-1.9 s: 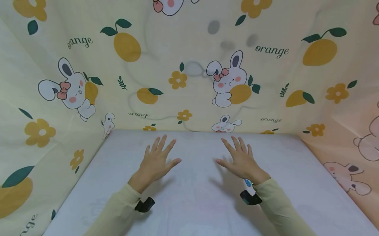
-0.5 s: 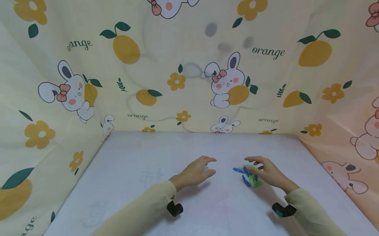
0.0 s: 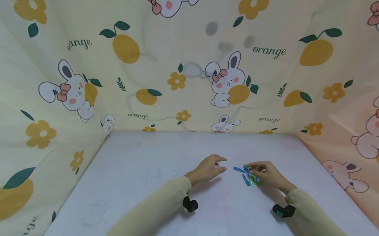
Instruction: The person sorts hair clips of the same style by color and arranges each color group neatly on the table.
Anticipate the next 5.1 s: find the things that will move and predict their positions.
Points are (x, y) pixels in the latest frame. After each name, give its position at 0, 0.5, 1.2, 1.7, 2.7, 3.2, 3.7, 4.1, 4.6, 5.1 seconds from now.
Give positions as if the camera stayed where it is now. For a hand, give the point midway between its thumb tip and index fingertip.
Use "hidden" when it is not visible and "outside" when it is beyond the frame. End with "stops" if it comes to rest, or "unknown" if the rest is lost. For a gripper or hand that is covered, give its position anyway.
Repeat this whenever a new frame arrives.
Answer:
blue snap hair clip: (239, 170) (239, 170) (242, 171) (239, 171) (235, 170) (237, 170) (234, 167) (227, 165) (213, 161) (200, 161)
left hand: (230, 164) (237, 169) (247, 173) (246, 175) (241, 171) (243, 171) (238, 168) (231, 166) (217, 163) (204, 161)

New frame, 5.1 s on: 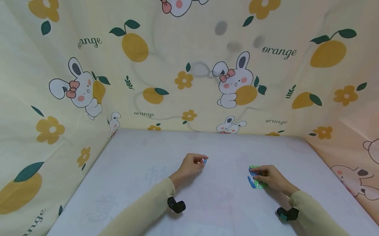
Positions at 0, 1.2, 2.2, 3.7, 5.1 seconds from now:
blue snap hair clip: (205, 161) (189, 168) stops
left hand: (209, 162) (193, 168) stops
right hand: (255, 174) (255, 174) (255, 174) (256, 173) (253, 184)

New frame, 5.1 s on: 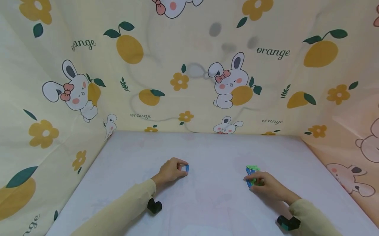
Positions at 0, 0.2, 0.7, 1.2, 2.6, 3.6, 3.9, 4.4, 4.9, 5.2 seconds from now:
blue snap hair clip: (249, 184) (249, 184) (249, 184) (247, 180) (243, 160) (219, 165) (211, 167) (202, 168) (196, 168) (191, 168)
right hand: (250, 184) (250, 185) (249, 185) (250, 179) (245, 159) (221, 165) (213, 167) (205, 167) (198, 167) (195, 168)

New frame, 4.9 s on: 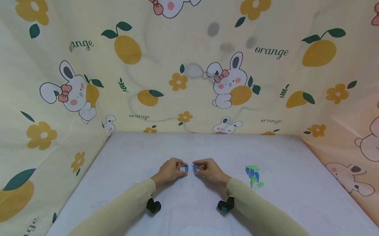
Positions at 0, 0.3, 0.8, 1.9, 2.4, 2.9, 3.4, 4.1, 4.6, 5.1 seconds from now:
right hand: (198, 168) (194, 168) (193, 169) (193, 169) (196, 165) (205, 159) (222, 157) (243, 159) (257, 165) (261, 174)

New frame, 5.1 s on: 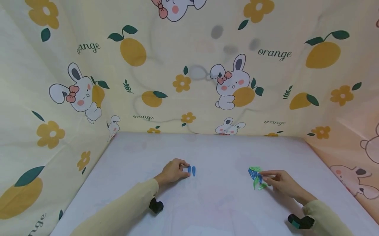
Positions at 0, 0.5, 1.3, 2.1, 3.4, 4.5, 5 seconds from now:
blue snap hair clip: (261, 178) (261, 179) (261, 179) (262, 175) (231, 165) (201, 169) (198, 170)
right hand: (264, 176) (263, 177) (262, 180) (264, 175) (233, 164) (205, 169) (201, 171)

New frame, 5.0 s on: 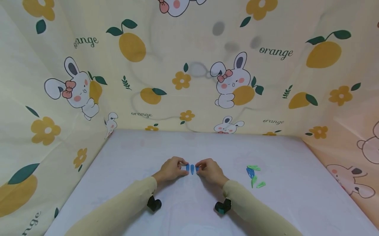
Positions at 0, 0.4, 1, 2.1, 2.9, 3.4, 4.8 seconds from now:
right hand: (199, 169) (199, 169) (199, 169) (203, 167) (225, 166) (240, 165) (255, 172)

